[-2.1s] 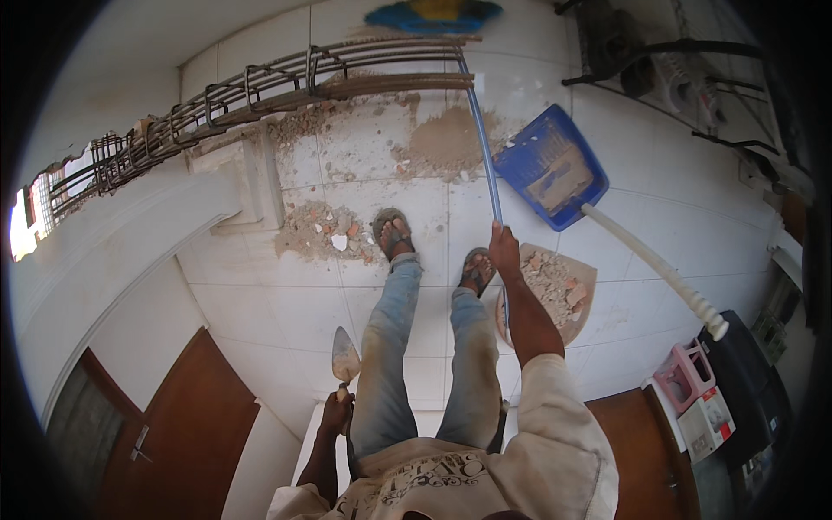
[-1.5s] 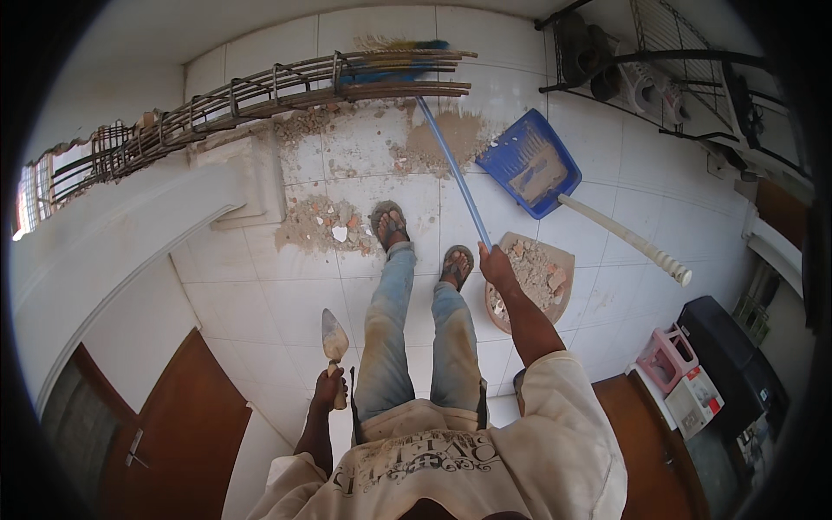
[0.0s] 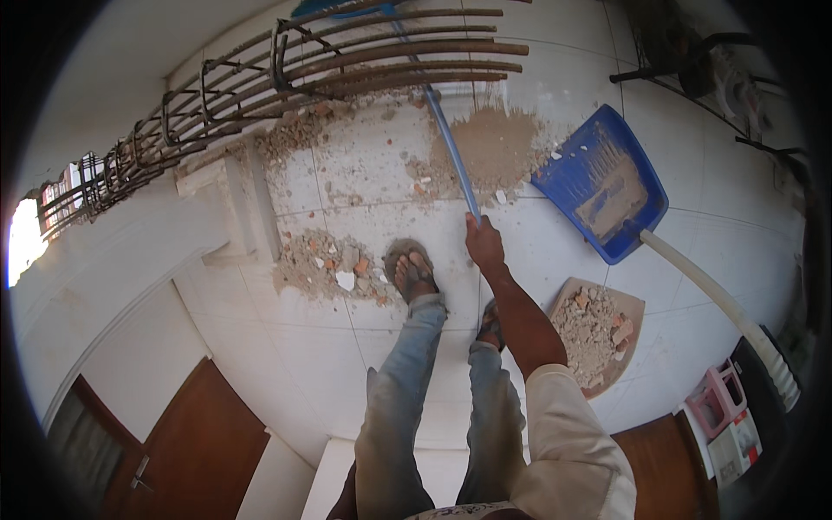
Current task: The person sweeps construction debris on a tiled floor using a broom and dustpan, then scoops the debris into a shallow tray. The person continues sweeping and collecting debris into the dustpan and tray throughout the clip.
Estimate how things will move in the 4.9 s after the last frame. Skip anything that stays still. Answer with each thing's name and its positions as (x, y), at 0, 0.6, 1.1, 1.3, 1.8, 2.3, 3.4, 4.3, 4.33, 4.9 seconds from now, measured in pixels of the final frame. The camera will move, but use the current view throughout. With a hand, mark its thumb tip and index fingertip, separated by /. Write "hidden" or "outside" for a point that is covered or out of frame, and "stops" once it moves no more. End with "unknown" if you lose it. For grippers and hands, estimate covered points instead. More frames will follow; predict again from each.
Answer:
blue and yellow broom: (435, 107) (484, 269) (487, 212) (447, 182) (318, 221) (343, 348) (213, 351) (258, 415) (261, 424) (191, 428)
trowel with wooden handle: hidden (378, 431) (360, 445) (333, 452) (287, 449) (307, 449) (262, 441) (258, 444) (260, 445) (284, 467)
right hand: (473, 222)/(480, 233) (548, 443)/(554, 446) (516, 374)/(519, 374) (476, 324)/(485, 326) (379, 353)/(400, 363) (417, 481)/(438, 481) (294, 448)/(324, 450) (357, 516)/(384, 515) outside (247, 471)/(250, 461)

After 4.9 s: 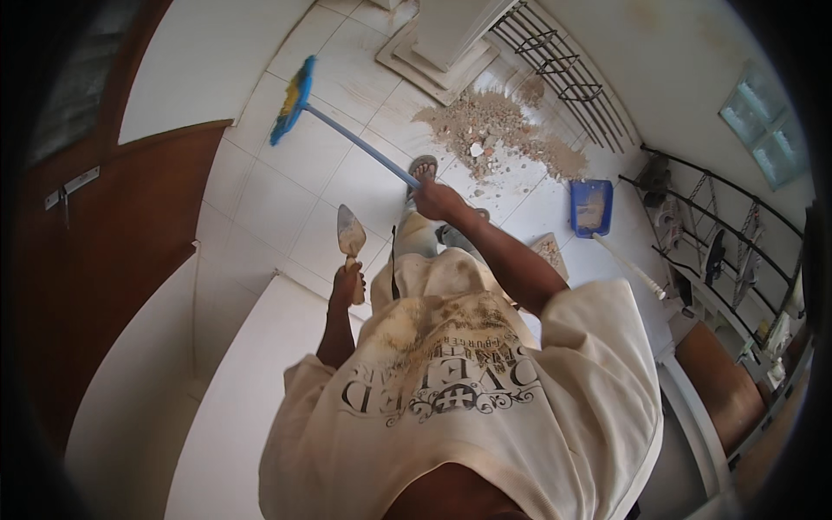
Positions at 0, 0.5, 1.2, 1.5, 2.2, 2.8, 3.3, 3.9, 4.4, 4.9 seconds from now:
blue and yellow broom: (348, 135) (478, 172) (563, 282) (571, 337) (637, 336) (674, 294) (674, 297) (656, 299) (627, 288) (623, 286)
trowel with wooden handle: (350, 239) (350, 273) (461, 161) (551, 212) (685, 286) (663, 315) (661, 321) (650, 296) (606, 270) (577, 273)
blue dustpan with long white handle: (591, 209) (591, 209) (591, 209) (591, 209) (591, 209) (591, 209) (591, 209) (604, 218) (527, 185) (473, 189)
left hand: (359, 265)/(358, 270) (358, 287)/(356, 294) (465, 191)/(456, 192) (558, 240)/(549, 236) (688, 310)/(681, 298) (674, 318)/(663, 320) (627, 259)/(615, 267) (616, 288)/(607, 289) (548, 291)/(537, 292) (502, 283)/(505, 292)
right hand: (423, 197)/(428, 192) (542, 245)/(551, 252) (526, 392)/(519, 398) (529, 417)/(519, 423) (631, 367)/(626, 364) (675, 321)/(666, 317) (669, 323)/(664, 321) (661, 296)/(653, 295) (610, 266)/(603, 266) (588, 281)/(583, 286)

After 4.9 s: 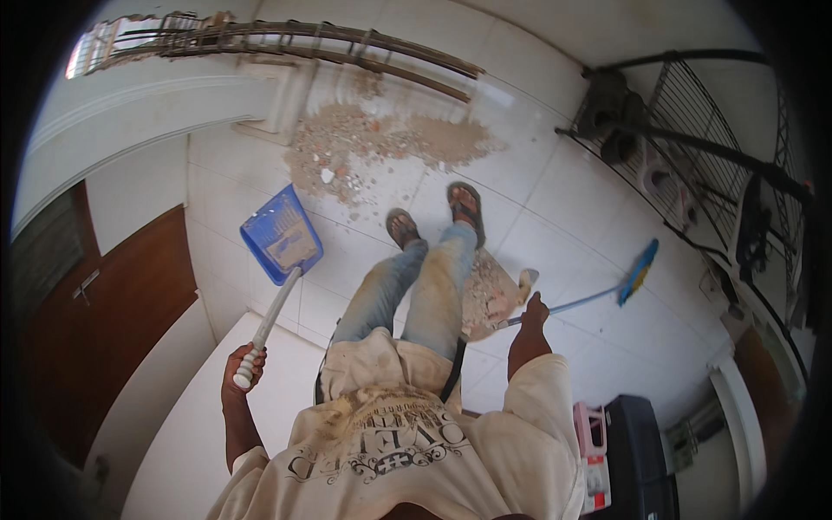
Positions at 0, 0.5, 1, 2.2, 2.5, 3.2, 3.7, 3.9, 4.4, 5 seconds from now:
blue and yellow broom: (595, 296) (608, 303) (509, 262) (414, 217) (385, 245) (368, 261) (377, 196) (342, 161) (302, 220) (363, 298)
blue dustpan with long white handle: (283, 237) (281, 246) (281, 237) (263, 206) (263, 203) (255, 218) (249, 228) (252, 228) (261, 220) (261, 209)
left hand: (249, 342)/(260, 350) (259, 329)/(265, 336) (240, 312)/(245, 313) (207, 273)/(211, 276) (210, 271)/(215, 273) (206, 293)/(213, 293) (209, 304)/(215, 305) (213, 303)/(219, 304) (219, 295)/(225, 296) (205, 265)/(209, 266)
right hand: (533, 296)/(529, 302) (583, 333)/(579, 337) (477, 291)/(475, 297) (389, 301)/(394, 306) (364, 338)/(380, 331) (348, 334)/(358, 335) (337, 230)/(343, 232) (322, 222)/(328, 220) (327, 310)/(342, 292) (369, 417)/(380, 414)

